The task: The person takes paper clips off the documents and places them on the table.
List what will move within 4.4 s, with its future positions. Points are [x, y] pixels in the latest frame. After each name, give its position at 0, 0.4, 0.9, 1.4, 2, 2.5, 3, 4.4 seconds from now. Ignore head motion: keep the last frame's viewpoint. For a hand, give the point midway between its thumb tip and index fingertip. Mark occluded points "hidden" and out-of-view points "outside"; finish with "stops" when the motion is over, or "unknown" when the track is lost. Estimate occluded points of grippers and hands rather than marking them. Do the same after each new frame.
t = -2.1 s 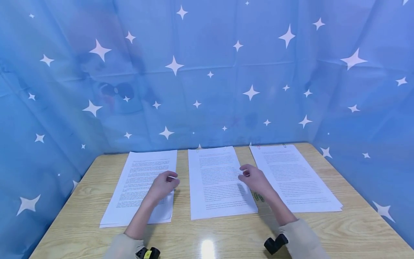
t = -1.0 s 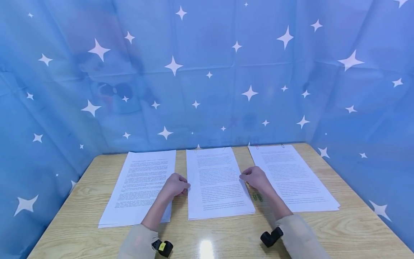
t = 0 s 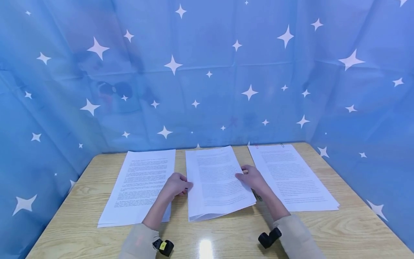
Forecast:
stack of printed pages: [217, 180] [217, 175] [216, 170] [212, 172] [207, 175] [205, 174] [206, 177] [208, 183]
yellow paper clip: hidden hidden [219, 130] [218, 128] [219, 129] [222, 128] [227, 130] [243, 144]
yellow paper clip: [194, 149] [192, 149] [191, 137] [186, 135] [183, 131] [181, 128] [184, 129] [193, 136]
left hand: [194, 184] [194, 184] [194, 174] [191, 168] [188, 170] [184, 171] [185, 172] [188, 174]
right hand: [244, 173] [243, 167] [244, 163] [241, 166] [238, 172] [238, 175] [240, 164] [250, 143]

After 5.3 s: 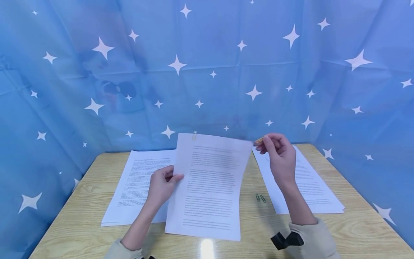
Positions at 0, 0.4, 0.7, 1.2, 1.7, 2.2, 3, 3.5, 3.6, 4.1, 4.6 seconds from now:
yellow paper clip: [259, 141] [261, 142] [261, 150] [260, 167] [259, 182] [257, 191] [257, 196] [259, 198] stops
right hand: [269, 139] [271, 140] [268, 148] [263, 163] [262, 178] [262, 189] [261, 192] [261, 178] [259, 175] [251, 162] [244, 151]

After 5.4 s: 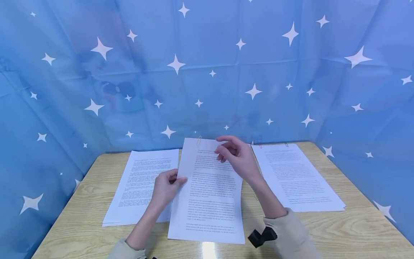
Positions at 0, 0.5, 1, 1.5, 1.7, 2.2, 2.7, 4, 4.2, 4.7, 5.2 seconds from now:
yellow paper clip: [199, 140] [202, 142] [204, 148] [203, 149] [203, 147] [210, 142] [220, 147] [252, 172] [254, 179] [263, 193] [267, 202]
right hand: [222, 145] [212, 143] [211, 147] [211, 149] [212, 147] [217, 144] [228, 145] [257, 173] [259, 179] [267, 192] [271, 201]

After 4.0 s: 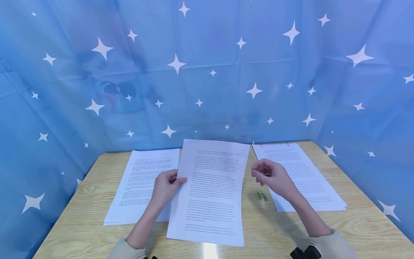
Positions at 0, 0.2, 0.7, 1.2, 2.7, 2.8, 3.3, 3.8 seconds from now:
stack of printed pages: [210, 189] [210, 189] [211, 189] [210, 189] [210, 188] [210, 188] [211, 186] [214, 180]
yellow paper clip: [252, 172] [255, 179] [263, 193] [268, 202] [268, 208] stops
right hand: [257, 172] [260, 178] [268, 192] [272, 200] [251, 171] [250, 170] [249, 179] [250, 172]

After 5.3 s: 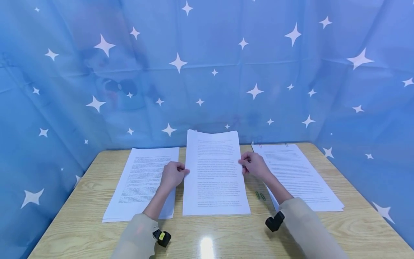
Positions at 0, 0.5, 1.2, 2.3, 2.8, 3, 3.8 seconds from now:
left hand: [193, 171] [195, 173] [193, 173] [192, 176] [192, 171] [197, 170] [227, 176]
right hand: [245, 162] [245, 164] [244, 165] [245, 166] [250, 165] [254, 165] [279, 166]

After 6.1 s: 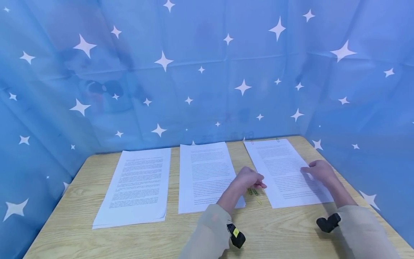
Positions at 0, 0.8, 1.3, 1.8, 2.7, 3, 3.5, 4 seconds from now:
printed pages with red and dark clips: [285, 171] [287, 173] [286, 165] [286, 162] [266, 161] [255, 163] [237, 164] [219, 164]
left hand: [269, 181] [273, 183] [274, 180] [273, 171] [246, 163] [234, 163] [217, 166] [199, 169]
right hand: [314, 168] [318, 165] [320, 159] [316, 156] [292, 155] [283, 160] [268, 165] [251, 163]

